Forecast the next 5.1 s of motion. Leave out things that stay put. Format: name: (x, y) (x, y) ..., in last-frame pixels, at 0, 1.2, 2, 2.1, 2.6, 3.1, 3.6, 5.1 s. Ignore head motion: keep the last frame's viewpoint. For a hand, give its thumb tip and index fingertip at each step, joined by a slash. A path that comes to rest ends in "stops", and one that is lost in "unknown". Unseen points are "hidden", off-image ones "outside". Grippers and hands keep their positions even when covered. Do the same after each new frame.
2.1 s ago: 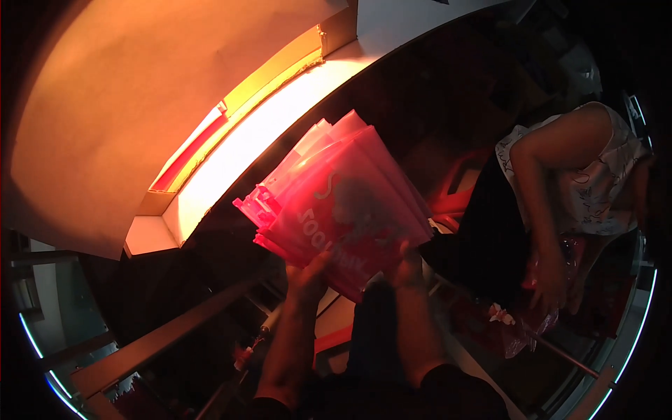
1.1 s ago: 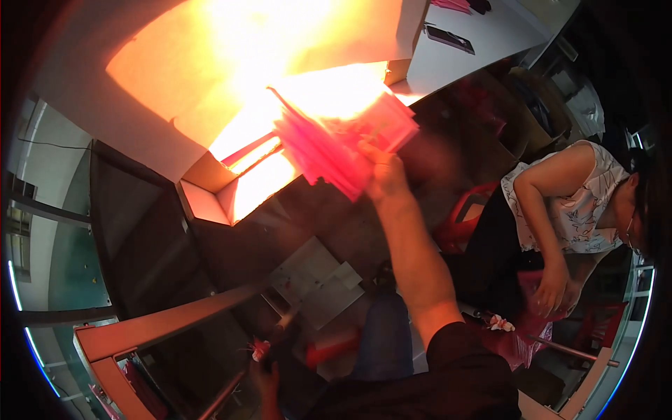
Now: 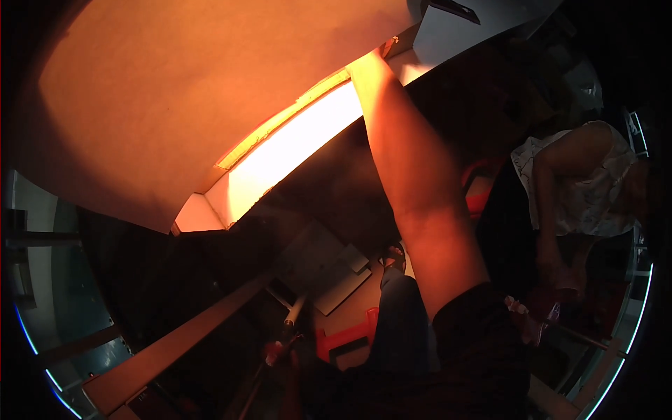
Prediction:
single pink plastic zipper bag: hidden hidden (343, 322) (338, 331) (337, 326) (370, 380) (333, 406) outside
left hand: (294, 353)/(276, 343) (296, 364)/(278, 354) (343, 366)/(337, 350) (351, 366)/(347, 350) (356, 346)/(356, 331) (332, 340)/(333, 333) (295, 419)/(298, 415) outside
right hand: (340, 24)/(344, 23) (286, 129)/(289, 126) (362, 341)/(367, 329) (365, 348)/(368, 337) (354, 345)/(354, 336) (378, 392)/(379, 379) (369, 399)/(367, 384) outside

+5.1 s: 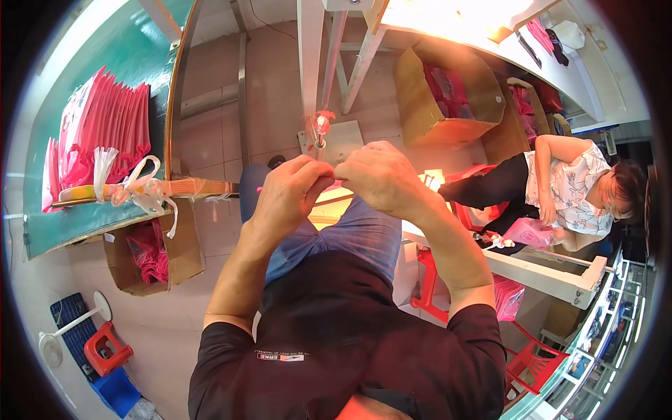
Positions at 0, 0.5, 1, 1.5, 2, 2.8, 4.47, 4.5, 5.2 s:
single pink plastic zipper bag: (334, 189) (339, 191) (343, 195) (347, 204) (351, 205) (348, 223) (311, 145) (310, 144) (325, 135)
left hand: (330, 180)/(328, 172) (332, 189)/(332, 183) (337, 196)/(335, 188) (337, 204)/(337, 197) (329, 203)/(332, 194) (328, 199)/(328, 191) (311, 127)/(320, 124) (312, 128)/(320, 123) (323, 139)/(316, 140)
right hand: (348, 181)/(348, 177) (353, 190)/(351, 183) (357, 196)/(358, 189) (366, 212)/(369, 202) (375, 218)/(384, 203) (345, 209)/(336, 201) (341, 107)/(339, 115) (339, 107)/(337, 114) (328, 137)/(336, 134)

